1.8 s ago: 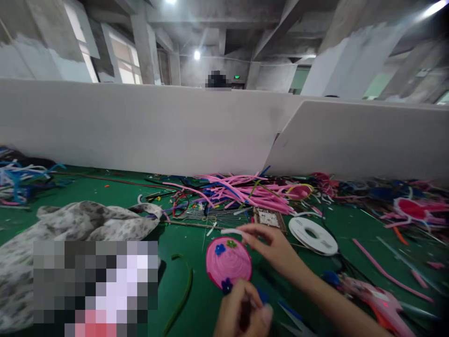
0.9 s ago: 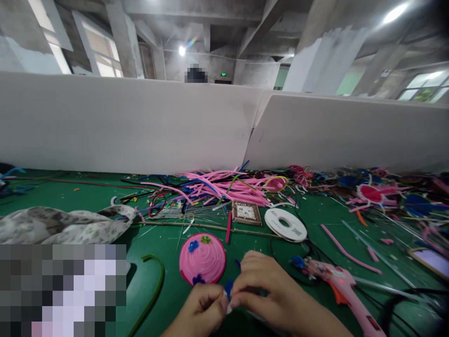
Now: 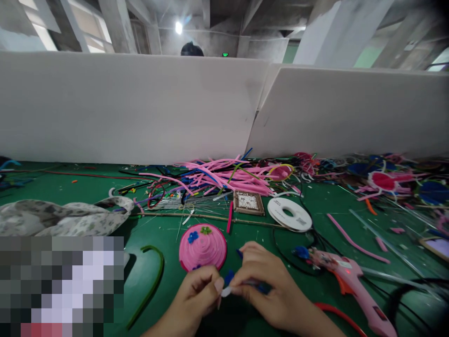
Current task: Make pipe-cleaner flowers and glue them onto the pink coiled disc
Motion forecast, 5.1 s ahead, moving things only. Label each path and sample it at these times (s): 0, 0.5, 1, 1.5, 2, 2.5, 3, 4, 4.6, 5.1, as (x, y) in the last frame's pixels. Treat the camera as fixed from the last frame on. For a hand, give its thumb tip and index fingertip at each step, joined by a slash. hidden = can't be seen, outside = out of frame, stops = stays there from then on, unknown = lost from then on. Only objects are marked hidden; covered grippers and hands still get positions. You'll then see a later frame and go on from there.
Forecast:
pale pink pipe cleaner: (226, 291) (225, 276) (224, 278) (225, 270) (225, 267) (220, 257) (219, 262) (217, 265) (216, 269) (217, 265)
left hand: (226, 279)/(214, 300) (221, 265)/(220, 290) (223, 268)/(218, 291) (222, 263)/(224, 281) (227, 265)/(226, 276) (219, 257)/(222, 265) (221, 264)/(226, 265) (222, 261)/(225, 275) (217, 263)/(212, 285) (217, 260)/(217, 284)
right hand: (231, 286)/(232, 292) (235, 274)/(232, 279) (232, 274)/(231, 284) (235, 267)/(232, 275) (236, 266)/(235, 276) (235, 263)/(228, 258) (229, 265)/(226, 269) (231, 270)/(220, 276) (232, 268)/(223, 266) (232, 270)/(227, 274)

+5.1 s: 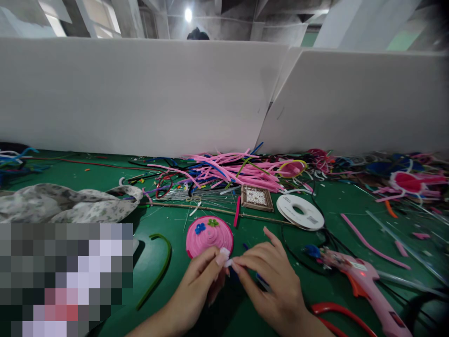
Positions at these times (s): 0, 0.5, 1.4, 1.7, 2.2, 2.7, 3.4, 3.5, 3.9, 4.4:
pale pink pipe cleaner: (225, 256) (224, 259) (227, 259) (228, 256) (225, 250) (224, 251) (219, 247) (220, 247) stops
left hand: (225, 252)/(224, 275) (227, 255)/(221, 279) (226, 257)/(228, 281) (229, 258)/(229, 278) (227, 255)/(233, 270) (228, 260)/(235, 271) (218, 248)/(224, 265) (219, 249)/(226, 265) (223, 251)/(229, 265) (226, 251)/(231, 268)
right hand: (241, 263)/(235, 266) (238, 268)/(232, 269) (239, 265)/(236, 272) (238, 264)/(238, 270) (238, 270)/(227, 257) (235, 268)/(224, 253) (265, 225)/(271, 213) (258, 231)/(263, 213) (238, 260)/(231, 260) (234, 260)/(231, 262)

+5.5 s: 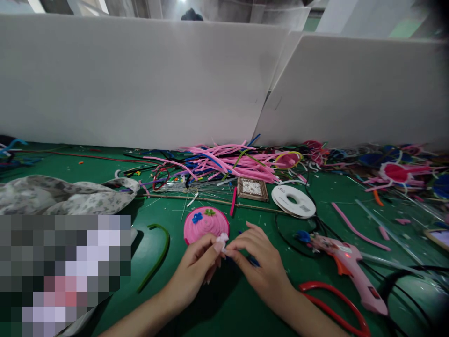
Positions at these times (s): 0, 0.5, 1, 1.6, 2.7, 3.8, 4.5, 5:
left hand: (224, 240)/(222, 258) (230, 252)/(225, 270) (226, 243)/(221, 260) (229, 247)/(228, 263) (224, 241)/(228, 252) (225, 240)/(220, 257) (220, 239)/(221, 256) (229, 248)/(224, 266)
right hand: (228, 250)/(228, 254) (228, 249)/(230, 260) (237, 252)/(230, 254) (235, 249)/(237, 257) (240, 249)/(225, 247) (236, 250)/(228, 255) (236, 247)/(231, 249) (240, 247)/(234, 252)

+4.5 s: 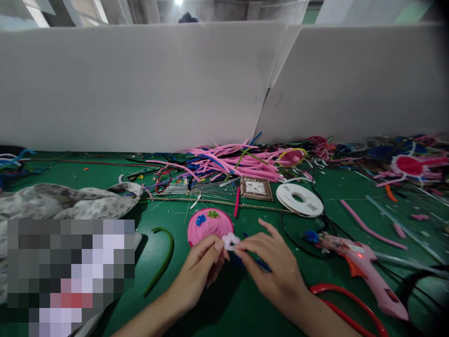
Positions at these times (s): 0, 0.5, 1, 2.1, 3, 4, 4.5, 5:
pale pink pipe cleaner: (230, 242) (233, 246) (233, 245) (234, 251) (233, 253) (237, 264) (237, 264) (232, 254)
left hand: (224, 241)/(225, 260) (234, 251)/(229, 270) (232, 245)/(230, 262) (235, 248)/(235, 256) (237, 251)/(235, 257) (240, 258)/(237, 262) (240, 257)/(238, 261) (237, 255)/(235, 253)
right hand: (240, 250)/(235, 252) (245, 250)/(238, 255) (246, 251)/(239, 253) (247, 246)/(241, 251) (247, 250)/(239, 256) (238, 255)/(237, 247) (245, 253)/(241, 257) (251, 253)/(237, 248)

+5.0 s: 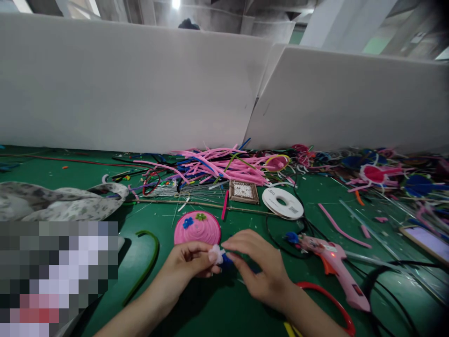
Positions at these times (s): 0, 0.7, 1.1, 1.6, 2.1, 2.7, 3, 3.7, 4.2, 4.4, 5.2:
pale pink pipe cleaner: (217, 255) (217, 253) (216, 247) (217, 251) (216, 253) (216, 252) (216, 250) (217, 254) (219, 258) (218, 260) (214, 245)
left hand: (222, 256)/(220, 254) (222, 254)/(221, 253) (219, 250)/(221, 247) (218, 247)/(217, 247) (216, 249)/(210, 250) (216, 251)/(213, 241) (215, 249)/(215, 240) (217, 252)/(211, 250) (219, 254)/(208, 252) (220, 253)/(211, 251) (215, 246)/(212, 238)
right hand: (235, 253)/(221, 248) (234, 258)/(231, 269) (227, 250)/(223, 250) (224, 250)/(226, 246) (222, 258)/(224, 252) (226, 255)/(225, 257) (225, 252)/(226, 248) (224, 256)/(222, 245) (226, 249)/(222, 236) (223, 251)/(221, 235) (226, 245)/(233, 239)

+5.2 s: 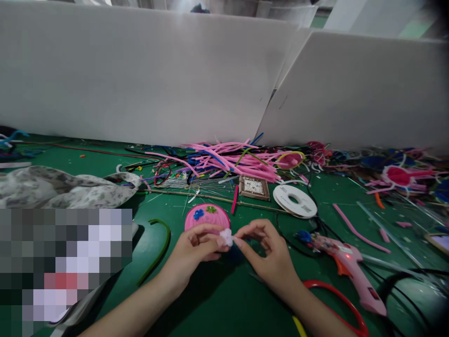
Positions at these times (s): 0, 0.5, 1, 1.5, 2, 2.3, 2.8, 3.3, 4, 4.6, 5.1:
left hand: (228, 239)/(224, 231) (229, 242)/(226, 240) (226, 244)/(216, 242) (228, 241)/(211, 239) (229, 245)/(220, 233) (229, 243)/(222, 233) (231, 245)/(229, 238) (230, 243)/(226, 240) (231, 251)/(229, 233) (234, 255)/(231, 234) (231, 254)/(231, 239)
right hand: (238, 239)/(246, 234) (236, 245)/(250, 247) (237, 250)/(245, 262) (238, 251)/(248, 264) (239, 248)/(249, 261) (239, 248)/(250, 260) (238, 242)/(255, 242) (238, 239)/(256, 243) (237, 240)/(253, 248) (238, 241)/(251, 248) (235, 243)/(249, 250)

